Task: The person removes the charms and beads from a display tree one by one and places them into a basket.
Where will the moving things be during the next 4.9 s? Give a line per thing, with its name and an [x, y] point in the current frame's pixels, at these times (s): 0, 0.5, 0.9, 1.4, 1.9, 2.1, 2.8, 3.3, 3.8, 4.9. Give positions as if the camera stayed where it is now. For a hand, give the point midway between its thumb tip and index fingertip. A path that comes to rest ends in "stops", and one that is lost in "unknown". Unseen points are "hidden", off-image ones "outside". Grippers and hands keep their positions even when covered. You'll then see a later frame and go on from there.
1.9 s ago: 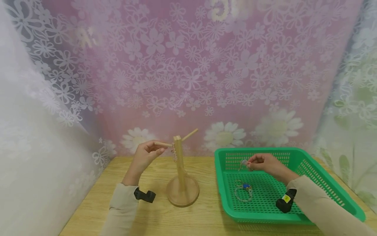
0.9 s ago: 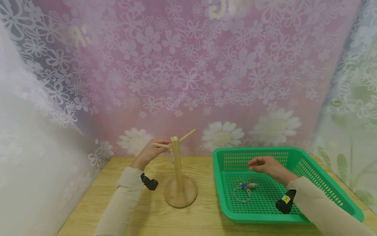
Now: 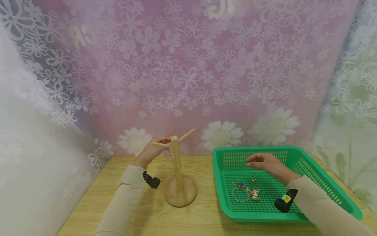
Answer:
wooden display tree: [178, 173] [177, 172] [176, 168] [172, 166] [172, 167] [173, 167] [175, 168] stops
left hand: [178, 143] [176, 143] [171, 143] [163, 144] [161, 148] [161, 150] [162, 154] [165, 155] [169, 157] [169, 157]
right hand: [249, 162] [249, 162] [248, 161] [246, 161] [238, 159] [232, 159] [210, 155] [196, 151] [188, 150] [183, 151]

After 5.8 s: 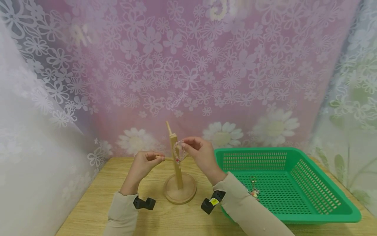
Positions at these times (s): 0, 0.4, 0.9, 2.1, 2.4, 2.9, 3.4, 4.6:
pink bead bracelet: [180, 151] [182, 149] [187, 148] [228, 158] [238, 160] [249, 161] [258, 160] [266, 158]
right hand: [185, 143] [187, 141] [192, 139] [232, 149] [241, 152] [252, 154] [262, 153] [267, 149]

